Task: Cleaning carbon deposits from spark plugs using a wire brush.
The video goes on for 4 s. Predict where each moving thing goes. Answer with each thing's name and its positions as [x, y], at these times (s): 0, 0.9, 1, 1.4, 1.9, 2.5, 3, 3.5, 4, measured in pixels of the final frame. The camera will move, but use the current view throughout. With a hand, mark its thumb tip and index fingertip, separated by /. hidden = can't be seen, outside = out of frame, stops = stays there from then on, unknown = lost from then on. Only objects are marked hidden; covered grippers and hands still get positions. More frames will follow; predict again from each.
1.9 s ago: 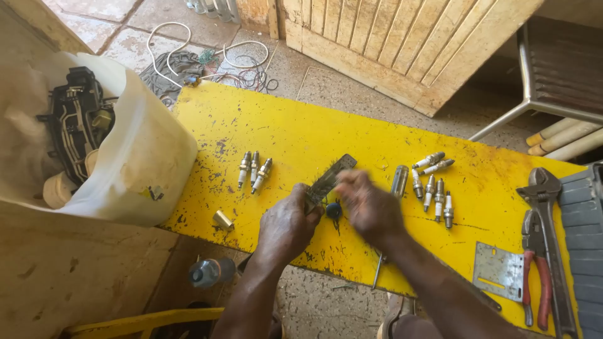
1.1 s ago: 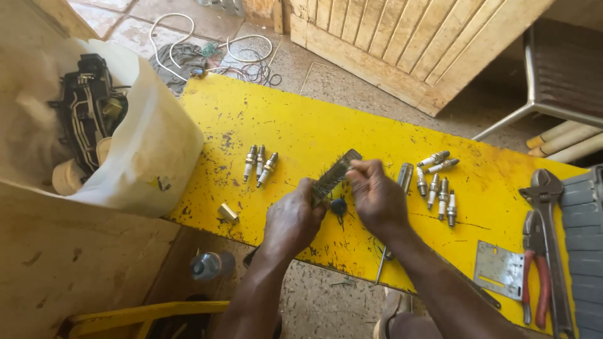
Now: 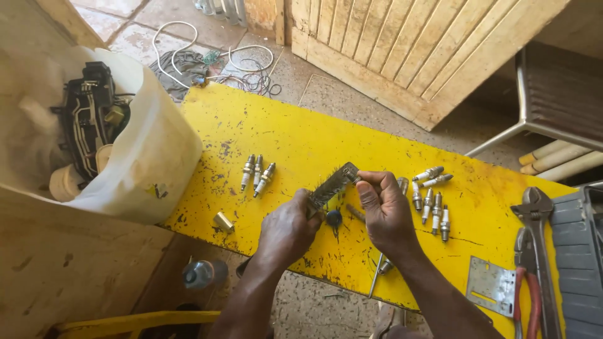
wire brush: [329, 187] [329, 189] [329, 188] [330, 187] [330, 187] [329, 189] [324, 188] [346, 321] outside
spark plug: [364, 182] [357, 188] [355, 196] [362, 189] [365, 188] [369, 186] [388, 200] [429, 327] outside
left hand: [320, 215]/[313, 208] [317, 214]/[312, 208] [318, 214]/[313, 209] [320, 217]/[314, 208] [317, 216]/[314, 207] [318, 215]/[314, 205] [319, 219]/[310, 210] outside outside
right hand: [362, 182]/[358, 177] [366, 189]/[358, 183] [349, 198]/[347, 190] [348, 186]/[356, 186] [343, 188]/[350, 189] [362, 187]/[368, 182] [394, 199]/[387, 195] [424, 325]/[428, 321] outside

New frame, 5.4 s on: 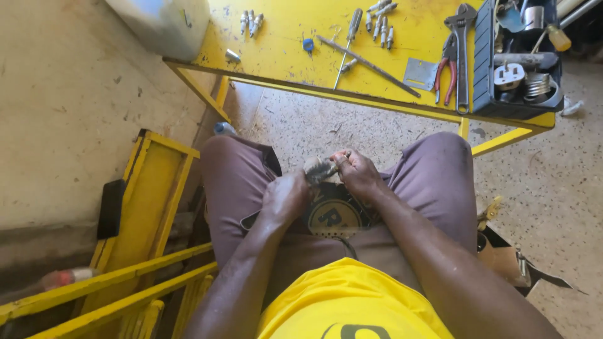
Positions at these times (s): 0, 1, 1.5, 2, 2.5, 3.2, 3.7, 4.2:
wire brush: [317, 173] [316, 184] [311, 183] [305, 187] [303, 188] [304, 188] [308, 190] [315, 184]
spark plug: [338, 162] [339, 160] [340, 169] [310, 181] [310, 175] [316, 176] [326, 176] [337, 164]
left hand: [308, 185]/[302, 183] [316, 201]/[304, 191] [305, 203]/[296, 192] [303, 201]/[298, 191] [308, 204]/[298, 193] stops
right hand: [337, 153]/[334, 162] [329, 156]/[328, 163] [341, 161]/[339, 168] [319, 167]/[315, 181] [305, 168]/[306, 175] [306, 172]/[307, 175] [319, 168]/[321, 174] [344, 156]/[334, 161]

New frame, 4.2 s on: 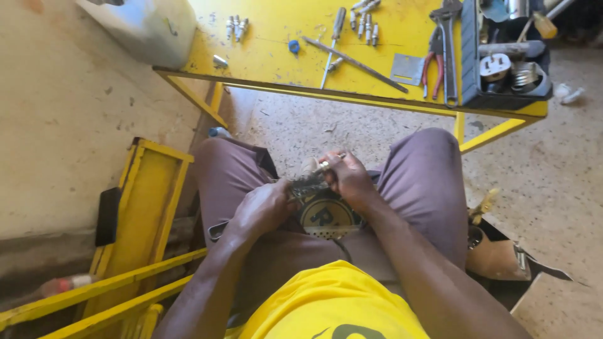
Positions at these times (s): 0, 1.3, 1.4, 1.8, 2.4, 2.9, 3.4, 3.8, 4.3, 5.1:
spark plug: [326, 164] [334, 164] [311, 172] [338, 162] [336, 162] [334, 161] [334, 163] [310, 174] [299, 180] [330, 160]
right hand: [332, 155]/[323, 161] [324, 159]/[329, 167] [301, 169]/[307, 172] [334, 159]/[340, 167] [319, 161]/[324, 168] [326, 154]/[328, 167] [327, 157]/[330, 166] [297, 166]/[299, 178] [284, 173]/[287, 181] [334, 153]/[324, 154]

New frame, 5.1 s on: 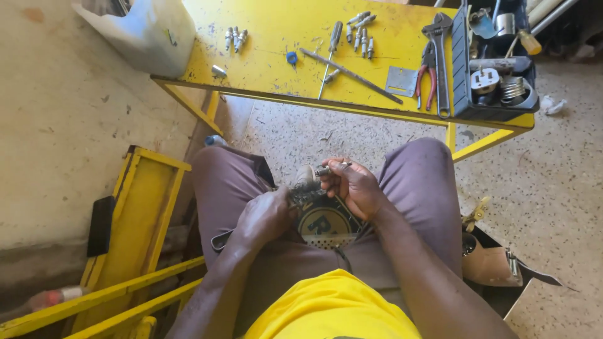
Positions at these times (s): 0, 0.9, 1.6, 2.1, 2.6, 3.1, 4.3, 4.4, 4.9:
spark plug: [329, 169] [310, 192] [313, 189] [317, 182] [320, 181] [316, 186] [322, 182] [304, 192] [312, 189]
right hand: [332, 163]/[323, 164] [311, 194]/[312, 193] [313, 192]/[318, 189] [315, 185]/[322, 188] [322, 180]/[329, 186] [318, 188]/[323, 191] [320, 181]/[325, 186] [302, 195]/[308, 199] [314, 190]/[318, 195]

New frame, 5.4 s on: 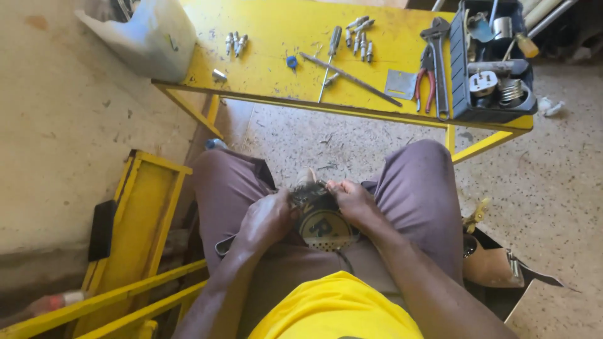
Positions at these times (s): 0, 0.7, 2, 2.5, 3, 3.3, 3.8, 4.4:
wire brush: [303, 194] [304, 192] [295, 190] [292, 202] stops
spark plug: [329, 187] hidden hidden hidden [305, 198] [307, 195] [309, 194] [312, 192]
left hand: [298, 212]/[287, 205] [288, 207]/[285, 199] [288, 206]/[281, 197] [284, 219]/[275, 212] [283, 213]/[278, 206] stops
right hand: [330, 184]/[334, 199] [311, 202]/[320, 219] [307, 190]/[307, 213] [313, 192]/[316, 217] [310, 193]/[315, 217] [309, 193]/[312, 209] [297, 196]/[303, 210] [313, 190]/[318, 207]

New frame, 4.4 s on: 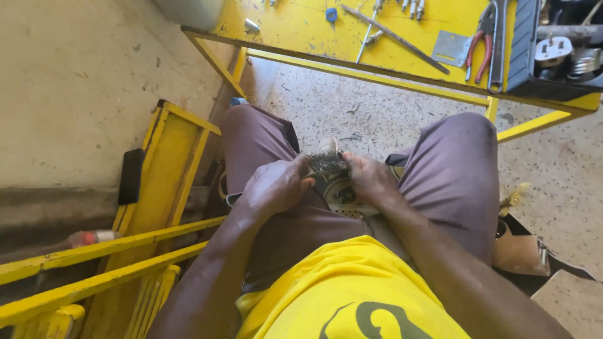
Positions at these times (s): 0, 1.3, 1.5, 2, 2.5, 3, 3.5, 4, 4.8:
right hand: [345, 155]/[346, 174] [347, 153]/[350, 175] [349, 156]/[348, 178] [335, 154]/[339, 171] [350, 153]/[344, 172] [343, 169]/[347, 171] [345, 163]/[347, 173] [348, 155]/[341, 165] [338, 162]/[344, 182]

